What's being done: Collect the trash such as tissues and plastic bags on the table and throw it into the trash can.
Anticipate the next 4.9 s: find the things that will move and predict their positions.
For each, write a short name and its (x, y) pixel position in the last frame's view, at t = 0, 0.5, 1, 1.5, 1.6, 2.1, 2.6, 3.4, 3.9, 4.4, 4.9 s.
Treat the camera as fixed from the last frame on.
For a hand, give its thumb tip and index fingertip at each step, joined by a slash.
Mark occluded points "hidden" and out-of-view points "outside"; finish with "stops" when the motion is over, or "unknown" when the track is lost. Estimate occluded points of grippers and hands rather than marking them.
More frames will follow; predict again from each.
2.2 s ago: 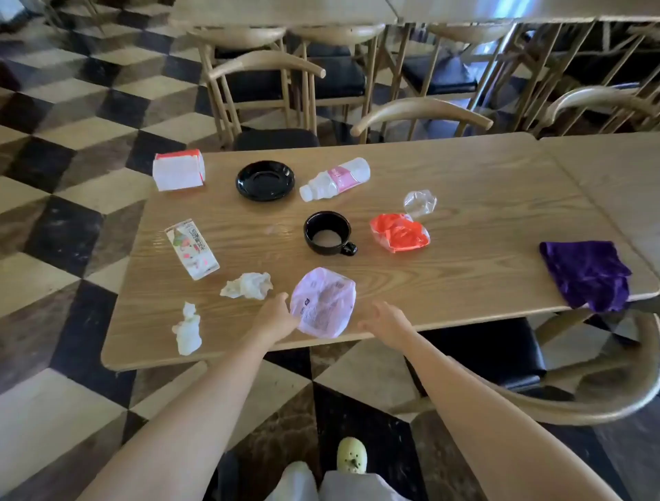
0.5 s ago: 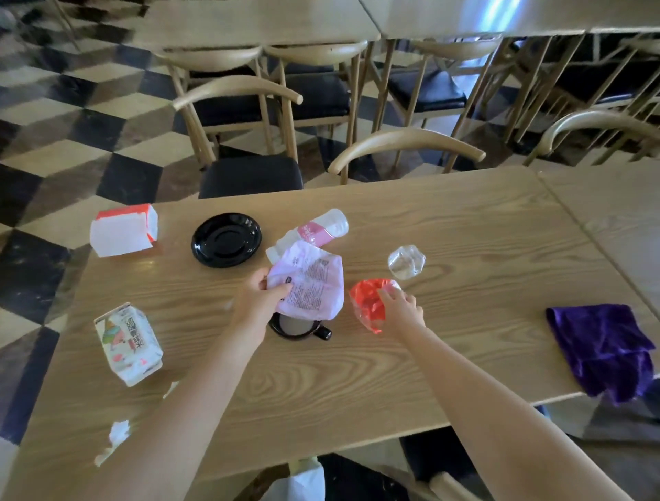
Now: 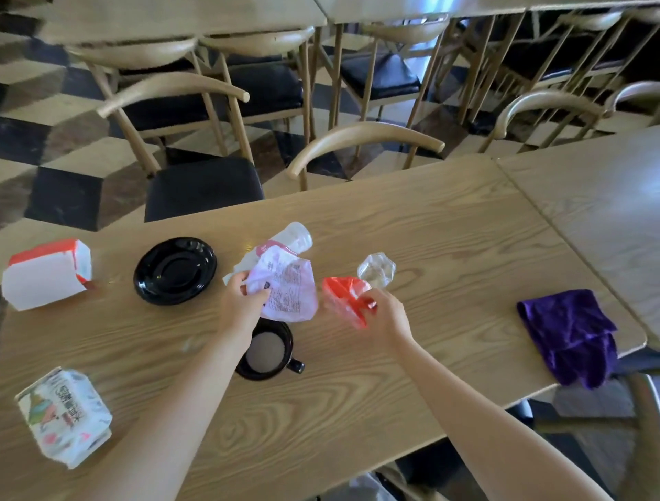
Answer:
lilac plastic bag: (284, 286) (358, 281) (343, 270) (295, 278) (282, 277) (195, 351) outside outside outside outside outside
red plastic bag: (346, 299) (363, 274) (340, 293) (294, 310) (286, 312) (183, 371) outside outside outside outside outside
clear plastic wrapper: (376, 270) (376, 270) (376, 270) (365, 265) (356, 249) (207, 349) hidden hidden outside outside outside
crumpled white tissue: (154, 454) (154, 454) (154, 454) (154, 454) (154, 454) (154, 454) (154, 454) (154, 454) (154, 454) (100, 481) (102, 489)
left hand: (267, 290)/(261, 272) (347, 251)/(359, 261) (320, 294)/(322, 280) (273, 315)/(269, 297) (265, 317)/(262, 301) (166, 348)/(182, 348) outside outside outside outside outside
right hand: (363, 308)/(358, 306) (365, 290)/(359, 271) (394, 269)/(378, 237) (369, 275)/(370, 254) (359, 263)/(362, 247) (208, 379)/(202, 313) outside/(35, 471) outside (156, 488)/(133, 449) (112, 484)/(93, 486) outside

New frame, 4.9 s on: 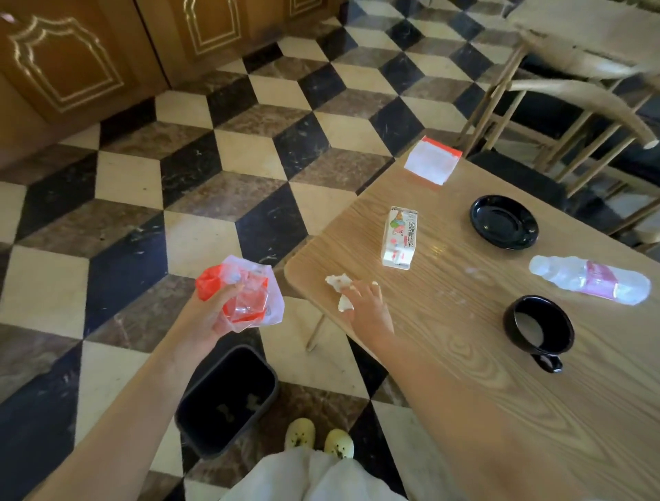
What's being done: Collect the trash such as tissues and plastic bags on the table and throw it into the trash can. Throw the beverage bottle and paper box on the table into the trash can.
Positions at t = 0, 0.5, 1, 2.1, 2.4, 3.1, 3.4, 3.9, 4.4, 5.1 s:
lilac plastic bag: (258, 292) (309, 280) (256, 259) (172, 384) (217, 408) (227, 413) (231, 414) (231, 414) (231, 414) hidden
red plastic bag: (233, 293) (289, 285) (225, 296) (122, 390) (188, 408) (179, 399) (179, 399) (179, 399) (179, 399) hidden
clear plastic wrapper: (247, 302) (299, 289) hidden (156, 389) hidden hidden hidden hidden hidden hidden
crumpled white tissue: (371, 288) (352, 263) hidden (215, 352) (242, 393) (264, 387) (264, 387) (264, 387) (264, 387) hidden
crumpled white tissue: (342, 290) (341, 251) (250, 264) (204, 353) (235, 393) (261, 383) (261, 383) (261, 383) (261, 383) hidden
left hand: (248, 284)/(260, 275) (305, 268)/(317, 268) (258, 284)/(263, 265) (162, 382)/(153, 377) (213, 401)/(207, 401) (220, 407)/(212, 408) (221, 415)/(212, 411) (173, 377)/(168, 371) (96, 270)/(92, 259) (227, 97)/(233, 70)
right hand: (349, 310)/(344, 283) (342, 270)/(349, 249) (259, 288)/(257, 251) (194, 362)/(193, 355) (217, 398)/(220, 397) (231, 405)/(234, 392) (232, 406)/(232, 385) (185, 373)/(189, 345) (134, 259)/(137, 232) (274, 111)/(294, 73)

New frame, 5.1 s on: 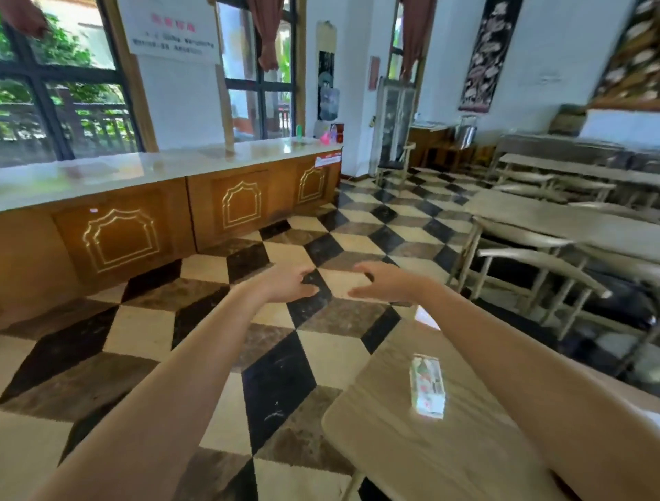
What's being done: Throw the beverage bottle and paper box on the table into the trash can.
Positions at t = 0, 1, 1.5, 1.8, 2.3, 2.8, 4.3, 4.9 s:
white bottle with pink label: hidden (650, 421) (654, 414) (628, 414) (614, 414) (656, 367) (384, 282) (420, 267)
printed drink carton: (427, 385) (427, 385) (427, 385) (427, 385) (427, 385) (427, 385) (426, 378) (454, 285)
left hand: (319, 285)/(317, 267) (586, 420)/(568, 392) (613, 422)/(613, 398) (600, 415)/(607, 402) (593, 410)/(592, 384) (649, 369)/(638, 330) (399, 305)/(383, 290) (433, 296)/(428, 278)
right hand: (346, 292)/(353, 266) outside outside (636, 442)/(634, 403) (628, 435)/(624, 407) (653, 400)/outside (414, 383)/(434, 356) (451, 288)/(467, 261)

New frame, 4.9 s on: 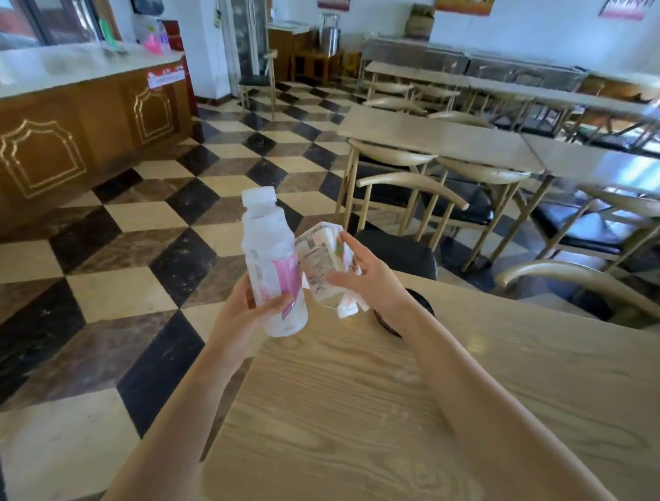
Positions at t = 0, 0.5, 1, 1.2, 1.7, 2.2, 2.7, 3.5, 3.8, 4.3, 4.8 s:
white bottle with pink label: (273, 263) (192, 302) outside hidden outside outside outside outside stops
printed drink carton: (328, 268) (260, 276) outside outside outside outside outside stops
left hand: (299, 302)/(291, 269) (243, 344)/(232, 292) outside unknown
right hand: (324, 277)/(340, 230) (277, 316)/(281, 251) outside outside outside outside outside outside outside outside outside

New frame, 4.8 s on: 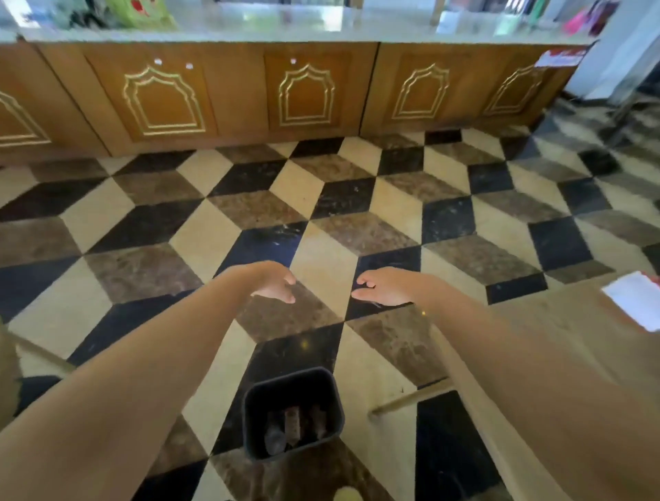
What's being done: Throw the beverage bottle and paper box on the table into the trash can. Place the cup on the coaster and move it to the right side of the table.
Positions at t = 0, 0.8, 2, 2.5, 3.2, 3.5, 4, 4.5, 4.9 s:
left hand: (294, 297)/(292, 280) outside outside outside outside outside outside outside outside
right hand: (352, 290)/(356, 278) outside outside outside outside outside outside outside outside

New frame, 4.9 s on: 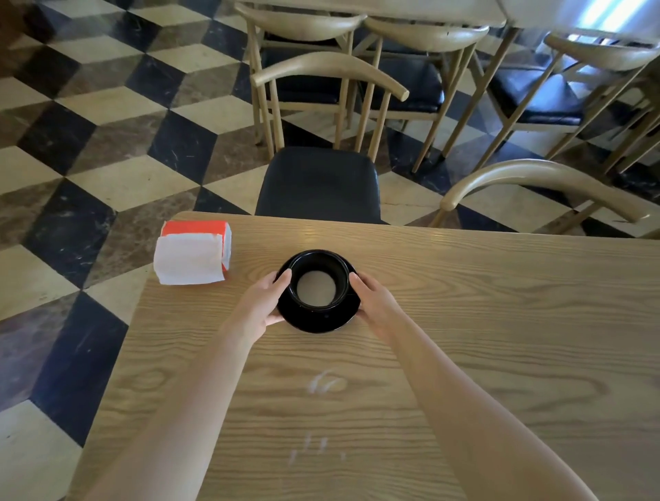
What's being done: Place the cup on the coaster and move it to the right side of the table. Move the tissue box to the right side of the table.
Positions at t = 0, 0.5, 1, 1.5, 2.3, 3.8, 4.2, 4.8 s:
black cup: (318, 282) (379, 269) (565, 284) (648, 314) (655, 319) hidden hidden hidden
black saucer: (318, 295) (379, 285) (557, 299) (623, 325) (608, 327) hidden hidden (593, 318)
red and white tissue box: (193, 252) (193, 252) (193, 252) hidden hidden (204, 251) (206, 255) (288, 247)
left hand: (290, 269)/(290, 270) (351, 254)/(346, 252) (537, 272)/(519, 269) (622, 303)/(605, 305) (620, 308)/(570, 303) (181, 246)/(162, 240) (173, 246)/(166, 236) (276, 242)/(255, 224)
right hand: (349, 275)/(340, 273) (416, 267)/(405, 261) (601, 279)/(582, 274) outside/(652, 302) outside/(645, 308) (272, 242)/(277, 247) (220, 239)/(226, 249) (317, 246)/(305, 245)

